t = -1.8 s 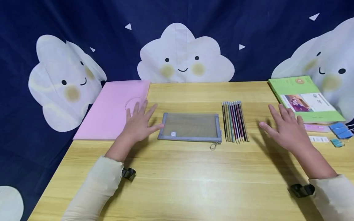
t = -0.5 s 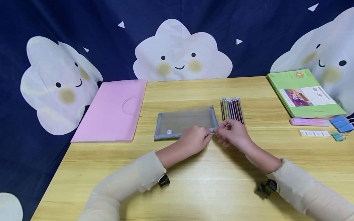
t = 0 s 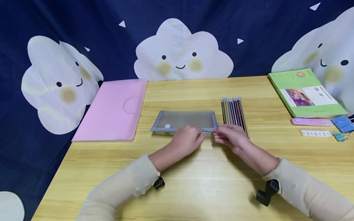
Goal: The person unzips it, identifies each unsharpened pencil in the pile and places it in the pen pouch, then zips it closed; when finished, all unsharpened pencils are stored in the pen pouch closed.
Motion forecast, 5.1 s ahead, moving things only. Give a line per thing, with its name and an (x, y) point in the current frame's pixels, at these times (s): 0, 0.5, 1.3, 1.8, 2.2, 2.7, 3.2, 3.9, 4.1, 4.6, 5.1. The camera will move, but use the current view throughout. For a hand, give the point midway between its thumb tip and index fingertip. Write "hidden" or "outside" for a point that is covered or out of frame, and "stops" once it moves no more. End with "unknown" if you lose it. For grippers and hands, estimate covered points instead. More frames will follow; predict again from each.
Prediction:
gray mesh zipper pouch: (185, 121) (195, 116) (191, 122) (192, 124) (188, 124) (188, 122) (189, 122) (189, 121) (189, 121) (193, 119) (197, 118)
yellow unsharpened pencil: (244, 117) (244, 117) (244, 117) (244, 117) (244, 117) (244, 117) (249, 119) (254, 115) (245, 107) (212, 113) hidden
left hand: (198, 138) (156, 132) (166, 133) (173, 131) (174, 126) (176, 123) (177, 124) (178, 123) (180, 124) (187, 124) (191, 126)
right hand: (215, 130) (226, 127) (220, 127) (224, 122) (254, 103) (248, 108) (245, 114) (250, 109) (244, 102) (211, 110) (195, 118)

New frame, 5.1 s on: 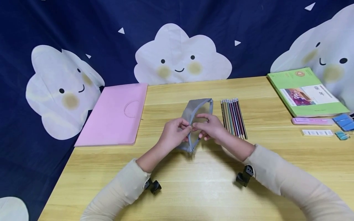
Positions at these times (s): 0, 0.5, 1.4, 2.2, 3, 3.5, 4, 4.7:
dark unsharpened pencil: (243, 118) (243, 119) (243, 119) (248, 118) (212, 113) hidden hidden hidden
right hand: (195, 120) (232, 104) (242, 115) (247, 114) (212, 113) (196, 124) (223, 108) (234, 110)

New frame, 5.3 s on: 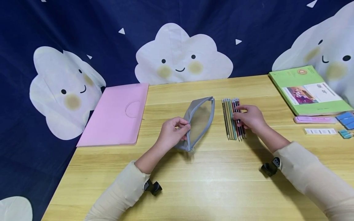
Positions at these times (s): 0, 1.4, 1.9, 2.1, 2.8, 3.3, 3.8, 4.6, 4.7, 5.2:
teal unsharpened pencil: (231, 119) (232, 113) (221, 106) (210, 118) hidden hidden hidden hidden hidden hidden
yellow unsharpened pencil: (229, 119) (229, 119) (229, 119) (229, 119) (229, 119) (229, 119) (230, 120) (232, 106) (233, 99) (210, 119)
right hand: (234, 111) (231, 108) (221, 104) (211, 115) (219, 112) (227, 114) (228, 117) (232, 104) (232, 98) (209, 122)

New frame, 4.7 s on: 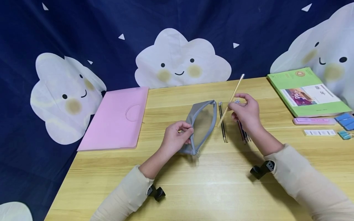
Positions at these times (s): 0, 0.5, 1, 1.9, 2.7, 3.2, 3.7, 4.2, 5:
gray mesh zipper pouch: (200, 126) (198, 125) (199, 126) (200, 127) (199, 127) (199, 126) (199, 125) (200, 125) (195, 120)
yellow unsharpened pencil: (231, 101) (208, 121) hidden hidden hidden hidden hidden hidden hidden
yellow unsharpened pencil: (224, 123) (224, 123) (224, 123) (223, 121) (226, 125) (224, 105) (208, 119) hidden hidden
left hand: (192, 130) (192, 129) (193, 130) (193, 130) (193, 129) (193, 129) (194, 128) (195, 128) (187, 122)
right hand: (231, 100) (208, 124) (202, 125) (222, 117) (225, 123) (226, 102) (208, 120) (203, 122) (199, 145)

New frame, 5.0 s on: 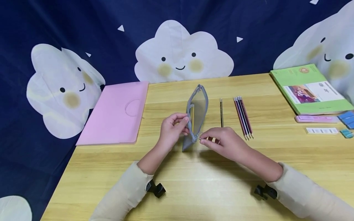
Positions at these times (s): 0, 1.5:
gray mesh zipper pouch: (196, 117) (196, 127)
left hand: (188, 118) (171, 149)
right hand: (200, 142) (225, 114)

